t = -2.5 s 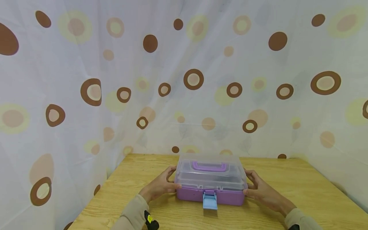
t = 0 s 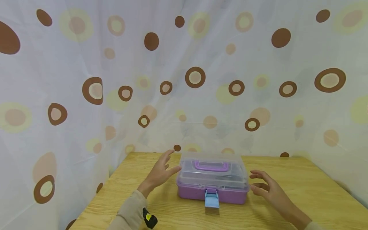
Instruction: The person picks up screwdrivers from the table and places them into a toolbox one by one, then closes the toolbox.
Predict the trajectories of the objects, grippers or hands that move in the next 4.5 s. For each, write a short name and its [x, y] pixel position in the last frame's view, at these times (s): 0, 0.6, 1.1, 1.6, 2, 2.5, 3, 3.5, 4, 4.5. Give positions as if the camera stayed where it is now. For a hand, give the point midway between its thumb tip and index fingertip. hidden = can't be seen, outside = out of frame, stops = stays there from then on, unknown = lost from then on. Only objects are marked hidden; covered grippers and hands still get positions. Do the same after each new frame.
left hand: [182, 156] [201, 165] [209, 174] [212, 183] [212, 184] [212, 182] [212, 179] [213, 177] stops
right hand: [252, 175] [239, 189] [224, 202] [222, 203] [220, 202] [220, 200] [219, 198] stops

